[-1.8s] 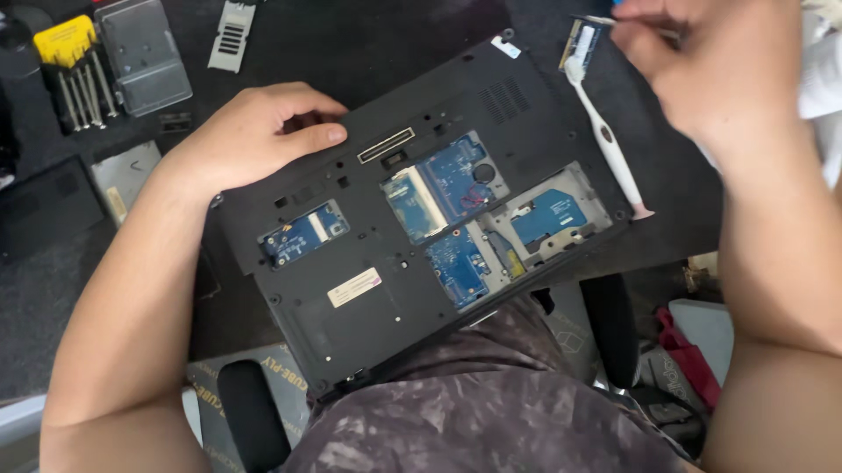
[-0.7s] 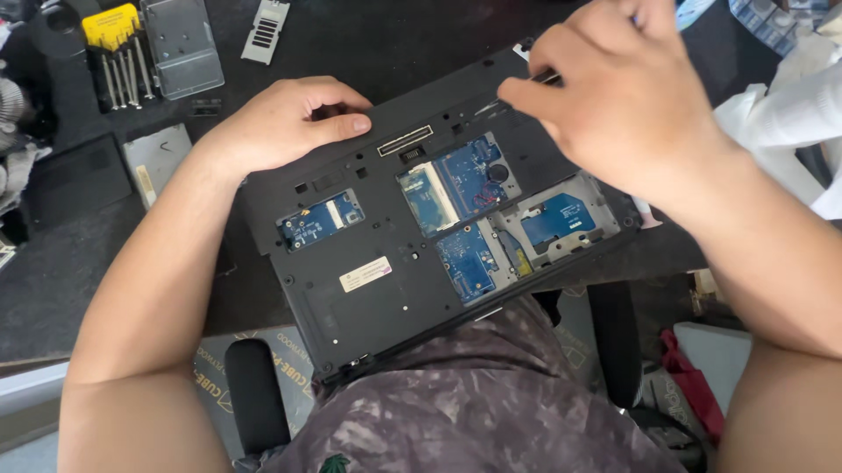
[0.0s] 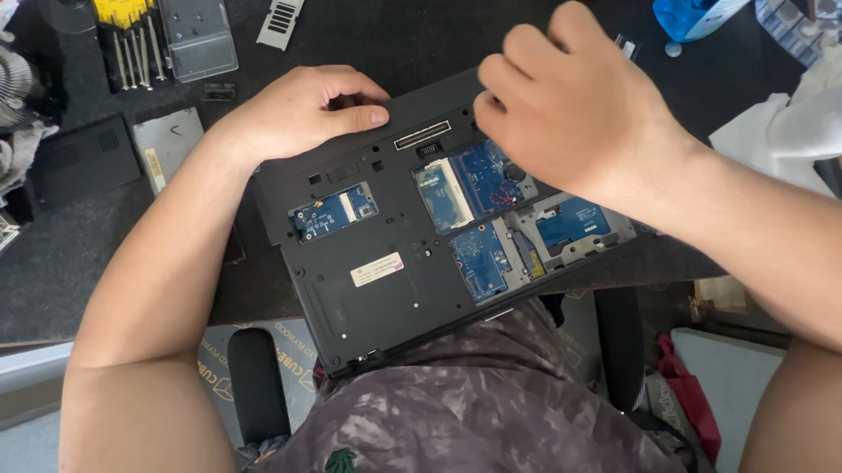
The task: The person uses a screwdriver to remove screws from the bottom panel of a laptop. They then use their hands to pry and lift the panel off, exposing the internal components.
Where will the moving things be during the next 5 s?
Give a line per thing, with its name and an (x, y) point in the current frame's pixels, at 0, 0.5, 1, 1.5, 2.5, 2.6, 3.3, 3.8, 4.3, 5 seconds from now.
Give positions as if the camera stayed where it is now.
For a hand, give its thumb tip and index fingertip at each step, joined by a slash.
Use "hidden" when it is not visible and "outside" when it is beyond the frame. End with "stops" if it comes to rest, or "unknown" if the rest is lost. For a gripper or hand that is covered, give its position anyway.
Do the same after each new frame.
black metal tweezers: (536, 85) (527, 86) (532, 88) (516, 91) (523, 92) (530, 94) (522, 91) (526, 103) (526, 104) (523, 111)
right hand: (517, 85)/(525, 106) (527, 84)/(517, 93) (565, 80)/(519, 89) (549, 94)/(506, 88) (554, 79)/(509, 97) (539, 98)/(512, 97) (550, 78)/(507, 98) (532, 98)/(518, 104) (532, 104)/(533, 104) (570, 82)/(568, 143)

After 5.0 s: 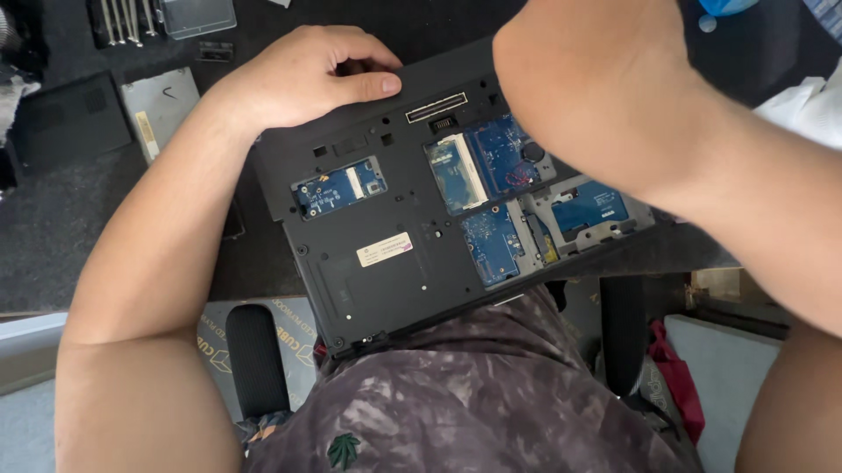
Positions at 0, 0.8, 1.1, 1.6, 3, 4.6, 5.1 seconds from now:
black metal tweezers: (543, 82) (539, 90) (557, 74) (535, 83) (535, 55) hidden hidden
right hand: (596, 52)/(591, 119) (559, 96)/(552, 100) (572, 87)/(578, 73) (553, 70)/(564, 75) (532, 45)/(542, 57) unknown

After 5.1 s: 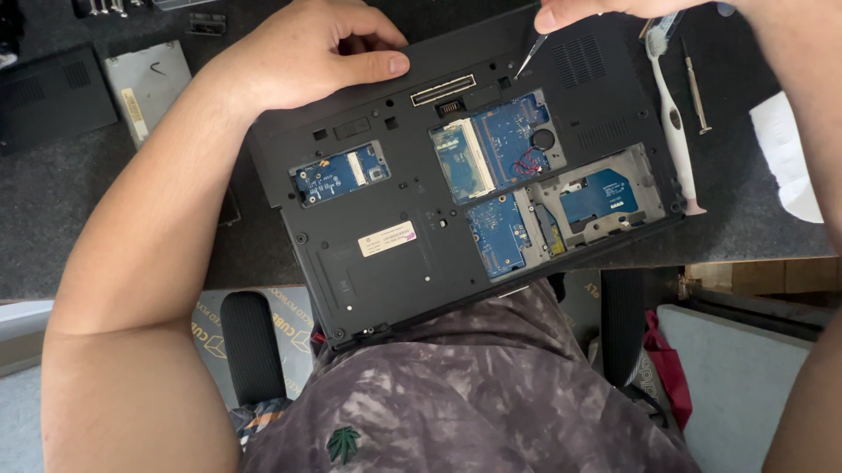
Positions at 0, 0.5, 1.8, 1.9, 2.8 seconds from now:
black metal tweezers: hidden (542, 41) (542, 42) (538, 45) (519, 42)

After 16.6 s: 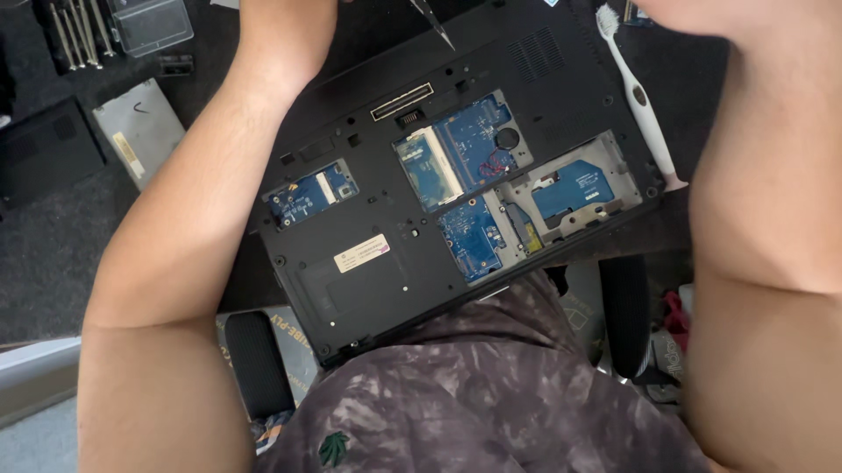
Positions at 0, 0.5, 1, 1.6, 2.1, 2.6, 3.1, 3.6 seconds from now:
black metal tweezers: hidden hidden (503, 4) outside (497, 29) (526, 65) (518, 14) (479, 0)

